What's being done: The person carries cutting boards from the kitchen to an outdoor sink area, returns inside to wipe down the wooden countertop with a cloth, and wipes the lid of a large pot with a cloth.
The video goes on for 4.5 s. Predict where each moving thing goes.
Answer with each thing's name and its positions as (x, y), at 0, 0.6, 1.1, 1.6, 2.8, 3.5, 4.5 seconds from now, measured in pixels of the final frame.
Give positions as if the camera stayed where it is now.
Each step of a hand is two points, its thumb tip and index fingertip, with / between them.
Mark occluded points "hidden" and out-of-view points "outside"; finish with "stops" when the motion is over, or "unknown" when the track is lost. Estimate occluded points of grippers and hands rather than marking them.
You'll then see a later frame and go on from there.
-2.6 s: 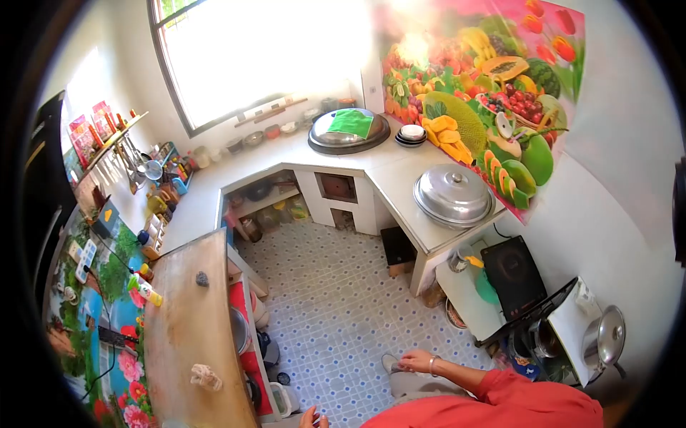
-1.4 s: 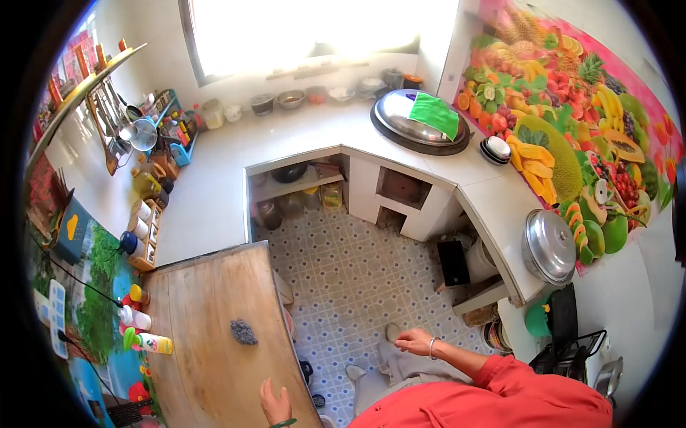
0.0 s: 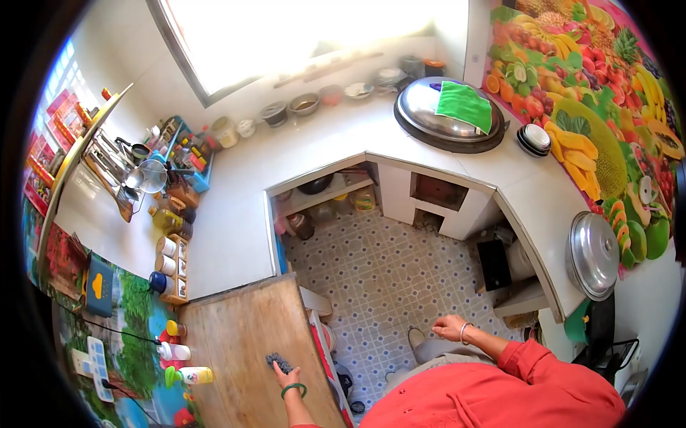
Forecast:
left hand: (298, 369)/(274, 362) (298, 372)/(275, 362) (293, 372)/(263, 365) (291, 373)/(262, 369) (294, 374)/(268, 372) (296, 375)/(268, 375) (302, 398)/(287, 400)
right hand: (434, 329)/(434, 329) (440, 333)/(442, 332) (444, 340)/(445, 338) (444, 345)/(445, 344) (440, 347)/(441, 345) (440, 349)/(440, 349) (399, 336)/(402, 336)

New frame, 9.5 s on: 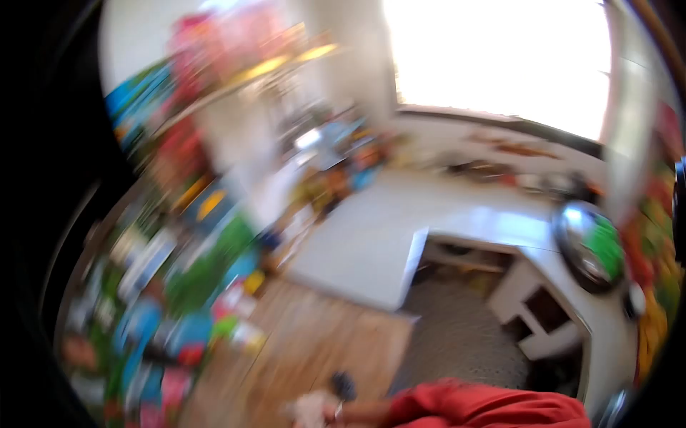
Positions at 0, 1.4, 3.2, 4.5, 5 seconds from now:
beige wiping cloth: hidden (233, 410) (171, 423) outside outside

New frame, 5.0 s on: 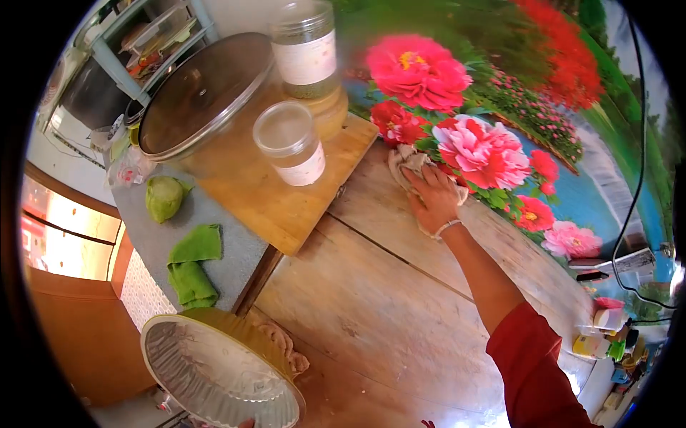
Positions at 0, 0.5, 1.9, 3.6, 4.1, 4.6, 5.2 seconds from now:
beige wiping cloth: (416, 171) (373, 193) (367, 388) hidden hidden (359, 184) (326, 354)
gold and silver foil bowl: (223, 373) (226, 373) (208, 393) hidden hidden (178, 380) (184, 423)
left hand: (251, 425)/(243, 411) (253, 423)/(241, 409) outside/(228, 421) unknown
right hand: (416, 199)/(409, 172) (368, 211)/(349, 201) (373, 383)/(366, 366) unknown

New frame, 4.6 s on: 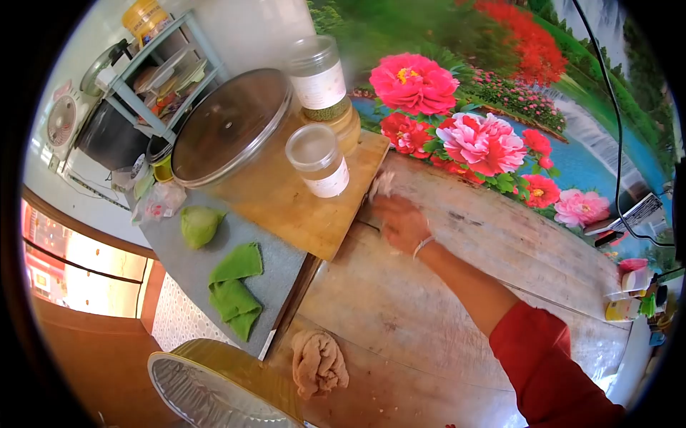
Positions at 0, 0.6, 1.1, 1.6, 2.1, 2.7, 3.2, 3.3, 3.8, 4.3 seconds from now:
beige wiping cloth: (381, 189) (371, 346) (540, 340) (547, 338) (541, 340) (539, 334) (534, 339) (534, 340) (531, 341) (530, 349)
gold and silver foil bowl: (225, 389) outside (419, 335) (431, 211) stops
small metal wire stand: hidden hidden outside (394, 324) (391, 342) (450, 218) stops
crumpled peach towel: (318, 363) (318, 363) (318, 363) (318, 363) (318, 363) (318, 363) (302, 353) (269, 350) (228, 306) (228, 306)
left hand: outside/(266, 427) outside outside/(373, 420) (420, 266)/(419, 271) (433, 314)/(428, 309) (411, 305)/(410, 270) (295, 367)/(288, 364) (272, 376)/(260, 368) (333, 413)/(326, 400) outside
right hand: (387, 227)/(377, 209) (379, 349)/(360, 346) (550, 362)/(555, 342) (554, 359)/(562, 342) (552, 358)/(557, 342) (550, 357)/(556, 340) (548, 357)/(552, 341) (547, 359)/(552, 342) (545, 359)/(549, 342) (532, 366)/(545, 347)

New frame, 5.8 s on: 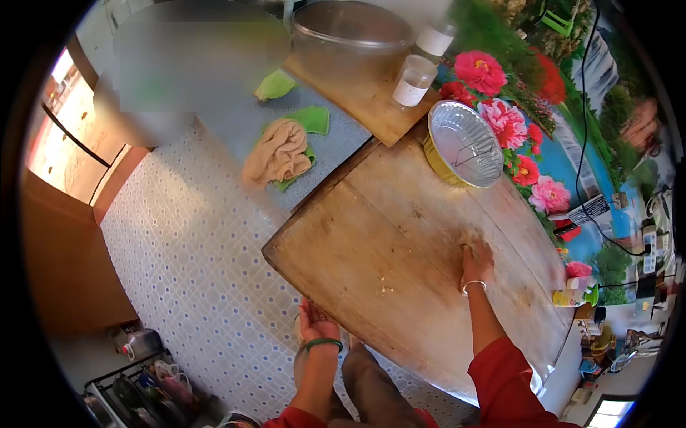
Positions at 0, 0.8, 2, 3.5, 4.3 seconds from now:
beige wiping cloth: (472, 242) (394, 220) (316, 304) (341, 321) (362, 334)
left hand: (301, 308)/(308, 300) (301, 322)/(307, 307) (313, 326)/(319, 312) (316, 327)/(321, 312) (347, 334)/(346, 323)
right hand: (468, 250)/(479, 240) (412, 217)/(403, 198) (343, 303)/(327, 307) (361, 321)/(342, 313) (375, 328)/(366, 318)

